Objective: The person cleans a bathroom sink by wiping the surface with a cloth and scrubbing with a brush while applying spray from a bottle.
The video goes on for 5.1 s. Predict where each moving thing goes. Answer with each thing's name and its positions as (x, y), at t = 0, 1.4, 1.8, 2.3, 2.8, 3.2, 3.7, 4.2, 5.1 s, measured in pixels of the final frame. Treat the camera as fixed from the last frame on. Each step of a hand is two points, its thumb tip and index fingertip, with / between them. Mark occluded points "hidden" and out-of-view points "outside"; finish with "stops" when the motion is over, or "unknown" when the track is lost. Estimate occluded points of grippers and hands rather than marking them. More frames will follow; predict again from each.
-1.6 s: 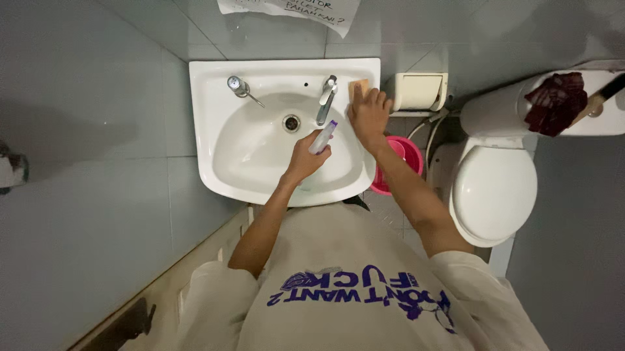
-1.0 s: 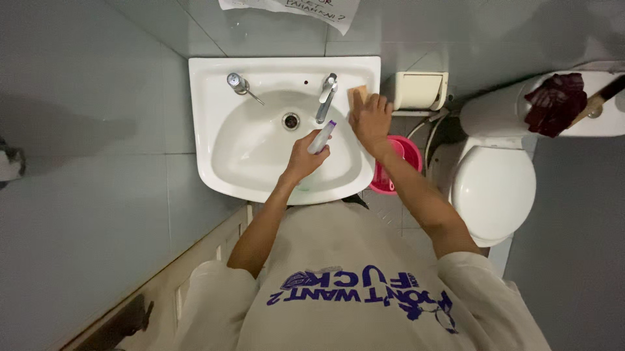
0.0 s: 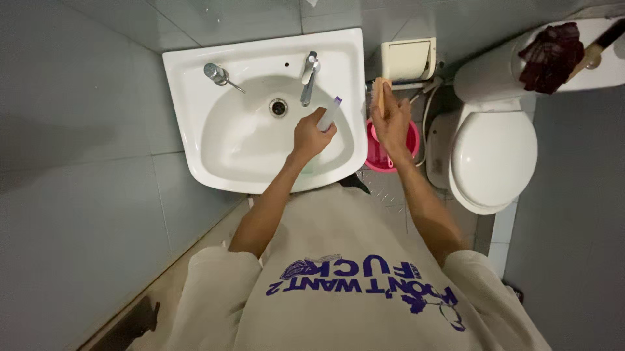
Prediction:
spray bottle with purple nozzle: (327, 118) (309, 148) (307, 150) (313, 150) (309, 153) (306, 154) (307, 154) (310, 153) (314, 157)
orange scrub brush: (382, 97) (372, 124) (354, 83) (350, 103) (341, 90) (338, 79) (341, 80) (349, 85) (355, 119)
left hand: (332, 123)/(328, 113) (313, 157)/(317, 141) (313, 158)/(317, 144) (319, 158)/(321, 145) (317, 160)/(319, 147) (314, 161)/(315, 147) (316, 161)/(318, 146) (319, 159)/(320, 145) (323, 163)/(323, 150)
right hand: (374, 107)/(388, 87) (361, 135)/(376, 118) (348, 101)/(352, 78) (348, 117)/(348, 96) (340, 109)/(341, 87) (336, 97)/(338, 75) (339, 99)/(339, 76) (351, 105)/(347, 84) (365, 131)/(351, 118)

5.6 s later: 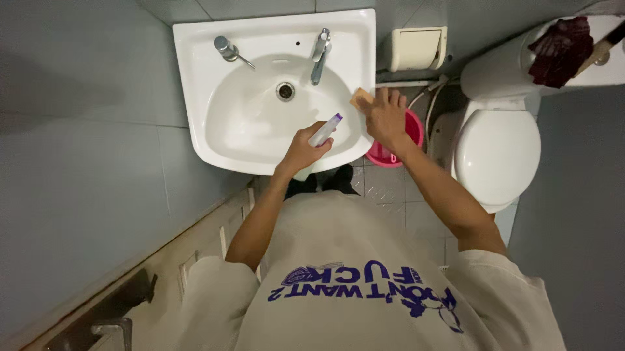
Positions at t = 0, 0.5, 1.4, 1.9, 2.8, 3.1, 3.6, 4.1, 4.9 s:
spray bottle with purple nozzle: (322, 133) (322, 134) (320, 132) (321, 131) (326, 126) (328, 123) (332, 119) (331, 110) (325, 102)
orange scrub brush: (363, 100) (363, 96) (369, 89) (374, 99) (372, 72) (374, 97) (378, 122) stops
left hand: (332, 140)/(333, 127) (332, 141)/(333, 128) (329, 139)/(330, 127) (331, 138)/(332, 125) (334, 135)/(336, 124) (334, 131)/(335, 120) (337, 126)/(335, 118) (337, 117)/(339, 107) (332, 111)/(333, 98)
right hand: (372, 110)/(362, 98) (365, 111)/(361, 93) (362, 104)/(372, 85) (364, 113)/(375, 94) (361, 89)/(373, 68) (364, 110)/(376, 92) (368, 132)/(383, 114) (366, 135)/(382, 116) (369, 131)/(385, 112)

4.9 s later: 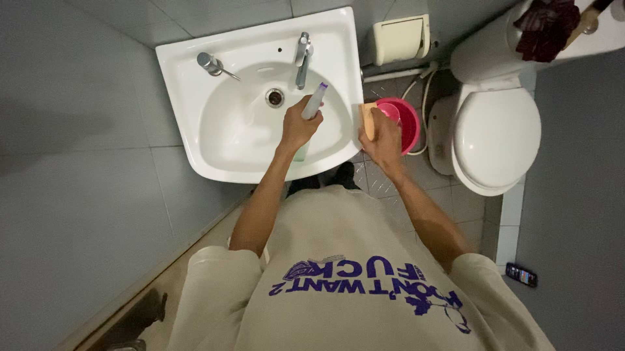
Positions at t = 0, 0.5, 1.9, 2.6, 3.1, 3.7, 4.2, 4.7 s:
spray bottle with purple nozzle: (311, 106) (310, 104) (299, 111) (295, 115) (302, 105) (305, 101) stops
orange scrub brush: (368, 119) (366, 106) (354, 50) (355, 61) (357, 73) (348, 62) (344, 46) (343, 40)
left hand: (320, 114)/(319, 101) (320, 108)/(320, 98) (308, 118)/(309, 101) (304, 121)/(305, 104) (312, 112)/(313, 95) (315, 105)/(315, 89) stops
right hand: (359, 130)/(372, 109) (359, 119)/(370, 96) (344, 66)/(353, 46) (345, 77)/(357, 55) (352, 88)/(358, 67) (349, 81)/(342, 58) (355, 67)/(336, 50) (351, 64)/(336, 47)

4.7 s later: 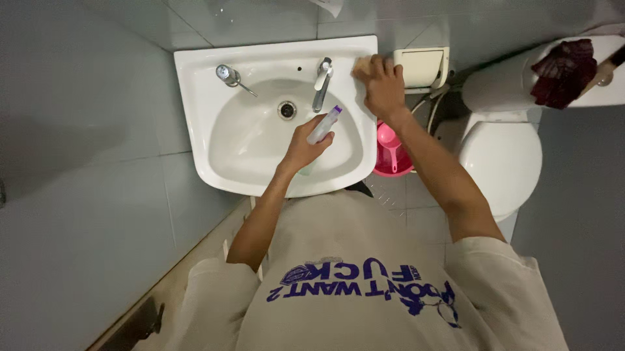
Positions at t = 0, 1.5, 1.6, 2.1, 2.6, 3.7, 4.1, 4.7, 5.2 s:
orange scrub brush: (364, 68) (363, 79) (363, 92) (367, 69) (373, 77) (382, 103) (379, 68) (378, 75) (376, 93)
right hand: (370, 93)/(357, 74) (363, 95)/(360, 73) (362, 109)/(360, 87) (363, 87)/(363, 63) (365, 94)/(370, 67) (373, 116)/(382, 89) (369, 83)/(380, 54) (368, 91)/(372, 63) (369, 110)/(372, 84)

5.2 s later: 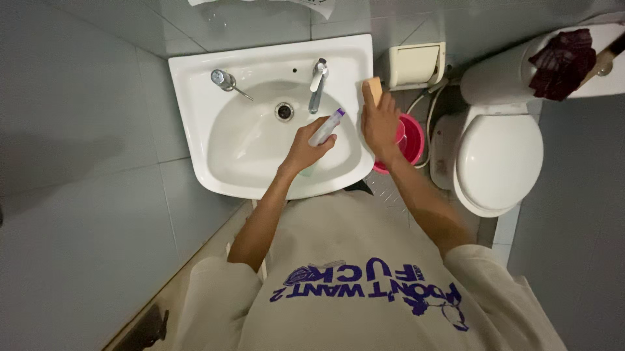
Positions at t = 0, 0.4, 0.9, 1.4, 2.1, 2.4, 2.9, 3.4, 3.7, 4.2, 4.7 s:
spray bottle with purple nozzle: (324, 130) (322, 132) (324, 133) (321, 135) (319, 134) (317, 137) (313, 144) (316, 148) (313, 149) (304, 142) (312, 121)
orange scrub brush: (372, 93) (366, 74) (361, 69) (355, 90) (358, 97) (358, 90) (363, 107) (365, 134) (364, 116) (368, 150) (370, 141)
left hand: (334, 138)/(336, 121) (332, 139)/(333, 123) (334, 141)/(334, 124) (331, 142)/(332, 125) (328, 142)/(330, 126) (327, 144)/(329, 127) (325, 151)/(327, 134) (325, 156)/(328, 141) (323, 158)/(326, 142) (315, 148)/(316, 135) (324, 120)/(322, 109)
right hand: (365, 109)/(367, 84) (365, 92)/(364, 69) (361, 91)/(356, 70) (354, 114)/(351, 89) (360, 118)/(353, 96) (360, 109)/(352, 85) (362, 125)/(358, 102) (361, 150)/(358, 130) (360, 134)/(358, 113) (359, 163)/(367, 144) (359, 154)/(371, 136)

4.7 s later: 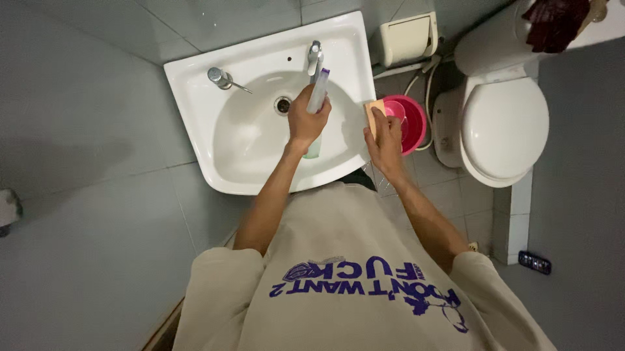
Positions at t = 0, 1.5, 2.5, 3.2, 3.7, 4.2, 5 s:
spray bottle with purple nozzle: (315, 101) (300, 99) (298, 116) (292, 116) stops
orange scrub brush: (376, 116) (361, 26) (343, 41) (316, 69) (321, 64) (312, 68) (316, 45)
left hand: (327, 98)/(324, 87) (309, 98)/(304, 85) (306, 120)/(303, 113) (302, 119)/(300, 110) stops
right hand: (366, 131)/(376, 111) (357, 47)/(365, 18) (346, 61)/(345, 32) (318, 87)/(307, 64) (322, 81)/(313, 58) (314, 85)/(306, 63) (315, 64)/(309, 39)

